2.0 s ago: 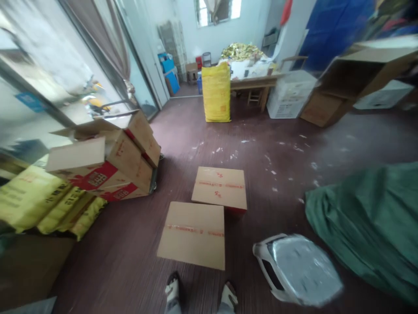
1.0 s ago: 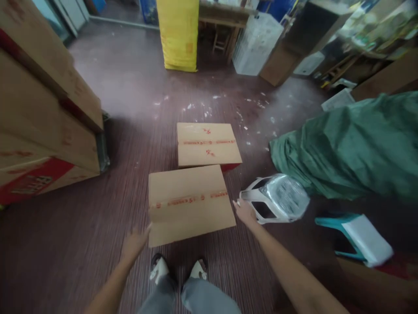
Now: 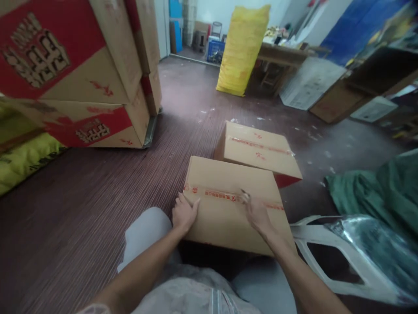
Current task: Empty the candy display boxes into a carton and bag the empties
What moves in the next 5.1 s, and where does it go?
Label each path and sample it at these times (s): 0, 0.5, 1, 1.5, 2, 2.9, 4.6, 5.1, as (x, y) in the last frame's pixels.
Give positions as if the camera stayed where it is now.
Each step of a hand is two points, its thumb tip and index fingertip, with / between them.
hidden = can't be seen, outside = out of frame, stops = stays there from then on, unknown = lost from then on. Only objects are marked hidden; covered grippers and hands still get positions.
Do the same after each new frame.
plain-topped cardboard carton with red-printed tape: (232, 204) (224, 210) (222, 209) (223, 206) (226, 203) (230, 202) (222, 204) (217, 204)
small box cutter: (244, 195) (186, 180) (187, 182) (188, 183) (201, 188) (209, 191) (302, 213) (295, 213)
left hand: (197, 198)/(179, 193) (197, 199)/(185, 200) (196, 201)/(185, 200) (195, 200)/(185, 200) (194, 199)/(184, 200) (199, 200)/(194, 188) (195, 203)/(192, 189) (191, 206)/(192, 195)
right hand: (237, 194)/(233, 194) (187, 183)/(188, 186) (186, 179)/(187, 181) (192, 183)/(191, 183) (207, 190)/(206, 190) (213, 192)/(213, 193) (305, 215)/(302, 218) unknown

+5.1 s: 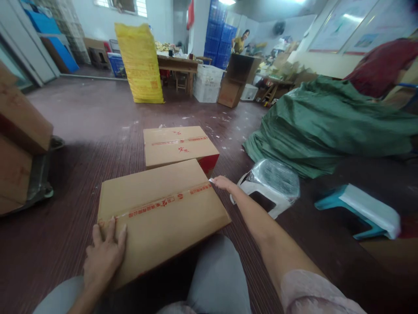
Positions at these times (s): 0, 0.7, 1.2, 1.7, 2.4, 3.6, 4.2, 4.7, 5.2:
plain-topped cardboard carton with red-printed tape: (160, 216) (162, 213) (162, 213) (164, 212) (168, 213) (163, 215) (169, 212) (164, 211) (156, 208)
small box cutter: (222, 184) (215, 188) (215, 187) (215, 189) hidden (223, 210) (248, 208) (240, 203) (234, 199)
left hand: (122, 241)/(123, 226) (122, 239)/(121, 227) (120, 229)/(104, 224) (116, 230)/(102, 226) (131, 203)/(123, 196) (185, 202)/(174, 201) (203, 217)/(184, 216) (190, 202)/(175, 203) (188, 204)/(178, 209)

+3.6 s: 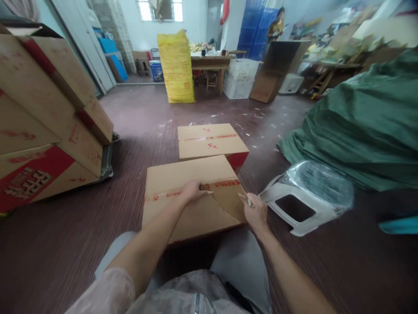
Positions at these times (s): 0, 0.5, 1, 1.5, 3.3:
plain-topped cardboard carton with red-printed tape: (193, 199) (199, 197) (194, 195) (187, 192) (192, 214)
small box cutter: (250, 202) (277, 206) (269, 200) (262, 196) hidden
left hand: (212, 192)/(201, 190) (230, 204)/(212, 202) (217, 191)/(203, 190) (216, 193)/(206, 195) (210, 283)/(205, 279)
right hand: (241, 192)/(248, 205) (267, 201)/(265, 205) (259, 186)/(253, 193) (258, 185)/(253, 195) unknown

